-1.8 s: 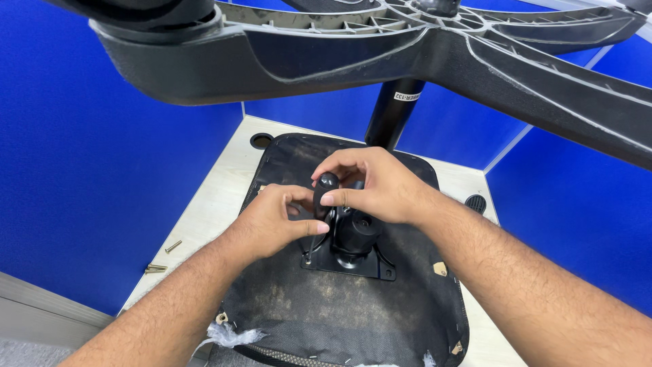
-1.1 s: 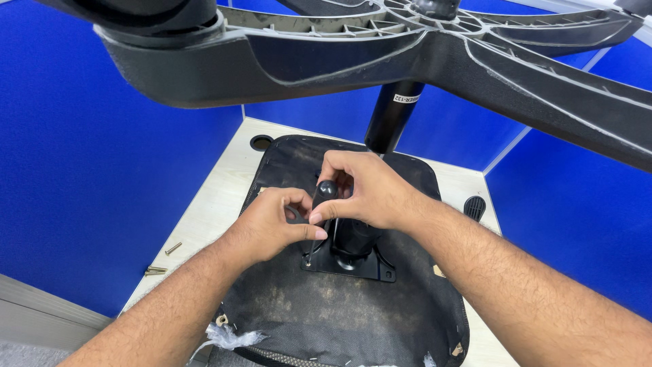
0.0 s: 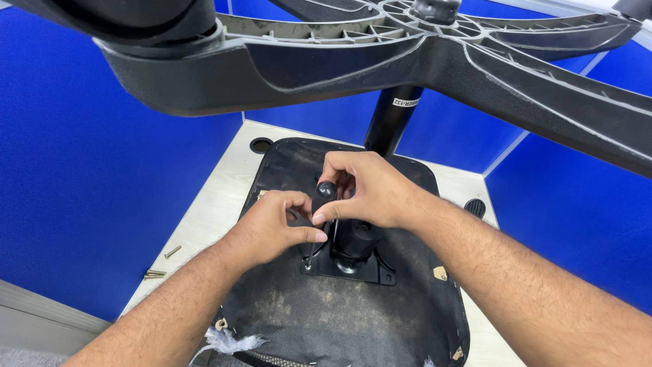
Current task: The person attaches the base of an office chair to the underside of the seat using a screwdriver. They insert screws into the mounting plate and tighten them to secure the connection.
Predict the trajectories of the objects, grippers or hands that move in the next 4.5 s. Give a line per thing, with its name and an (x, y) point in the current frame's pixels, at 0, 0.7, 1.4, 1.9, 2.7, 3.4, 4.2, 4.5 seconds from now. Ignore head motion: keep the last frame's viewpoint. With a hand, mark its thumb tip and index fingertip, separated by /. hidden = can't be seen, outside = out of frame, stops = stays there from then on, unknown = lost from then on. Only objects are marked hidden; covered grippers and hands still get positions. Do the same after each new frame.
left hand: (323, 237)/(314, 226) (325, 229)/(319, 214) (325, 230)/(315, 220) (325, 229)/(319, 211) (325, 235)/(319, 221) (322, 238)/(312, 222) (325, 233)/(310, 227) (322, 234)/(316, 229)
right hand: (318, 222)/(331, 195) (316, 212)/(313, 189) (322, 204)/(307, 184) (321, 204)/(306, 185) (319, 217)/(309, 193) (308, 213)/(313, 189) (305, 210)/(320, 194) (308, 214)/(325, 200)

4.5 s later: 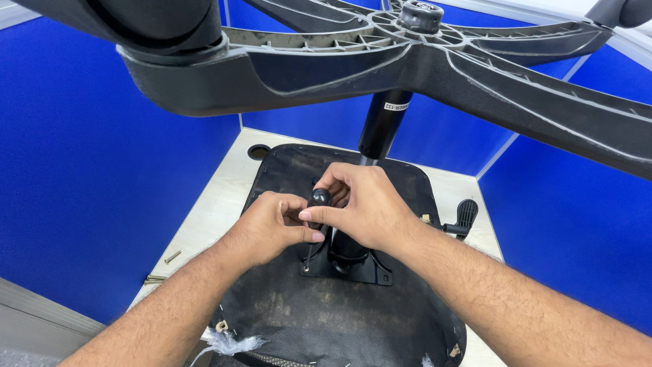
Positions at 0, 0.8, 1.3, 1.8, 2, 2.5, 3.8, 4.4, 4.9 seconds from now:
black-handled screwdriver: (317, 217) (359, 212) (358, 223) (344, 257) (343, 275) (337, 298) (361, 289) stops
long brass screw: (172, 257) (172, 257) (172, 257) hidden hidden hidden (378, 280) (403, 264) (405, 257)
left hand: (321, 235)/(314, 231) (293, 287)/(309, 248) (293, 285)/(307, 267) (193, 253)/(196, 236) (168, 259)/(180, 246) (170, 244)/(177, 242) (363, 274)/(358, 264) (350, 271)/(331, 246) (368, 249)/(324, 201)
right hand: (306, 216)/(323, 202) (386, 188)/(393, 174) (385, 202)/(390, 188) (386, 255)/(387, 244) (390, 269)/(389, 263) (381, 287)/(377, 280) (378, 284)/(375, 276) (402, 268)/(401, 262) (402, 261)/(399, 254)

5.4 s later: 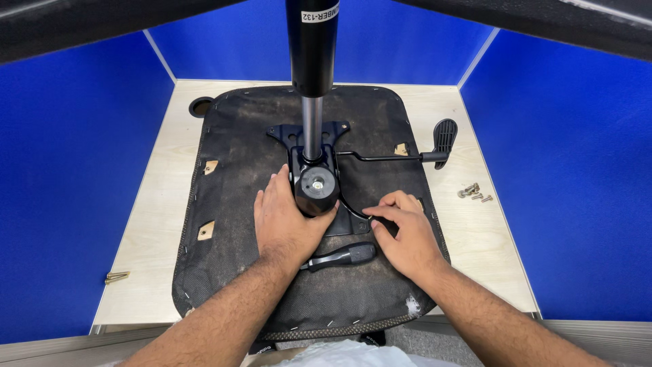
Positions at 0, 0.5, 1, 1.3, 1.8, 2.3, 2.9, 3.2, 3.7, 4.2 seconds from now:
long brass screw: (369, 217) (367, 219) (365, 219) (364, 218) (376, 212) (374, 211) (364, 225) stops
left hand: (336, 206)/(283, 165) (336, 206)/(284, 166) (336, 204)/(284, 166) (335, 206)/(285, 164) (335, 207)/(282, 167) (335, 207)/(281, 166) (335, 208)/(281, 166) (334, 208)/(280, 167) (334, 209)/(281, 167) (330, 227)/(280, 170)
right hand: (375, 225)/(367, 214) (371, 223)/(367, 216) (369, 222)/(367, 217) (369, 221)/(364, 216) (388, 212)/(381, 196) (383, 212)/(382, 203) (371, 227)/(367, 221) (374, 229)/(369, 222) (369, 226)/(364, 220) (365, 231)/(362, 226)

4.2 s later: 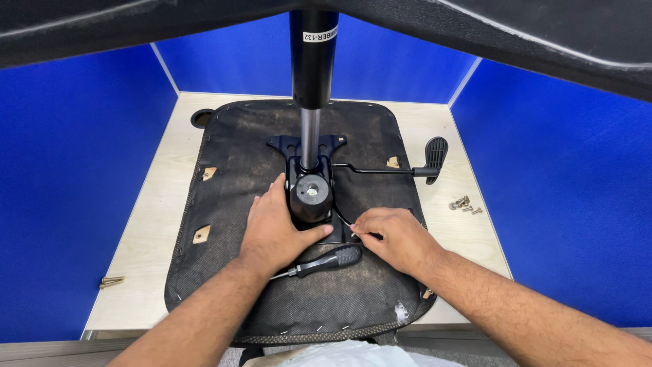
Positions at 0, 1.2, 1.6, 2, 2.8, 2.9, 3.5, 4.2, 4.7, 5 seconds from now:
black-handled screwdriver: (318, 265) (318, 265) (301, 273) (352, 243) (405, 210) (416, 214) (371, 210) (366, 202) (381, 205) (301, 208)
long brass screw: (354, 233) hidden hidden (372, 231) stops
left hand: (325, 232)/(280, 176) (269, 231)/(267, 232) (270, 231)/(268, 232) (268, 231)/(266, 231) (279, 227)/(271, 224) (279, 226)/(273, 221) (276, 227)/(277, 217) (273, 225)/(275, 220) (267, 226)/(269, 227) (260, 227)/(265, 224)
right hand: (359, 237)/(356, 232) (368, 225)/(368, 215) (334, 279)/(330, 251) (377, 244)/(377, 225) (443, 166)/(424, 184) (413, 163)/(403, 178) (361, 217)/(353, 198) (361, 209)/(357, 194) (371, 213)/(383, 209) (314, 190)/(300, 172)

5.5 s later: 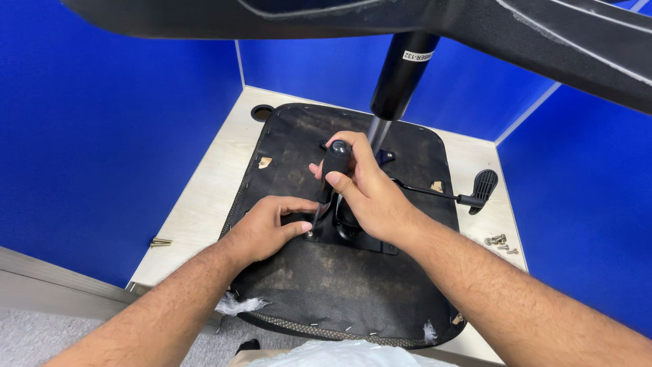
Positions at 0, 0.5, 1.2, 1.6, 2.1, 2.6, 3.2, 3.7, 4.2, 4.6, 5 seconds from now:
black-handled screwdriver: (328, 183) (325, 185) (320, 187) (323, 187) (321, 187) (342, 182) (420, 240) (454, 237) (410, 228) (399, 229) (398, 231)
long brass screw: (411, 243) (411, 243) (411, 243) (411, 243) (411, 243) (411, 243) (411, 243) (411, 243) (404, 249) (381, 233) (381, 234)
left hand: (310, 226)/(319, 210) (314, 223)/(318, 217) (316, 225)/(320, 224) (314, 226)/(320, 222) (315, 227)/(318, 224) (304, 228)/(306, 225) (303, 234)/(296, 229) stops
right hand: (331, 174)/(327, 144) (327, 177)/(322, 149) (312, 174)/(319, 153) (319, 176)/(315, 155) (319, 177)/(299, 145) (360, 165)/(344, 129) (472, 218)/(459, 211) (501, 179)/(485, 177) (387, 237)/(389, 237) (381, 238)/(387, 237) (382, 237)/(386, 232)

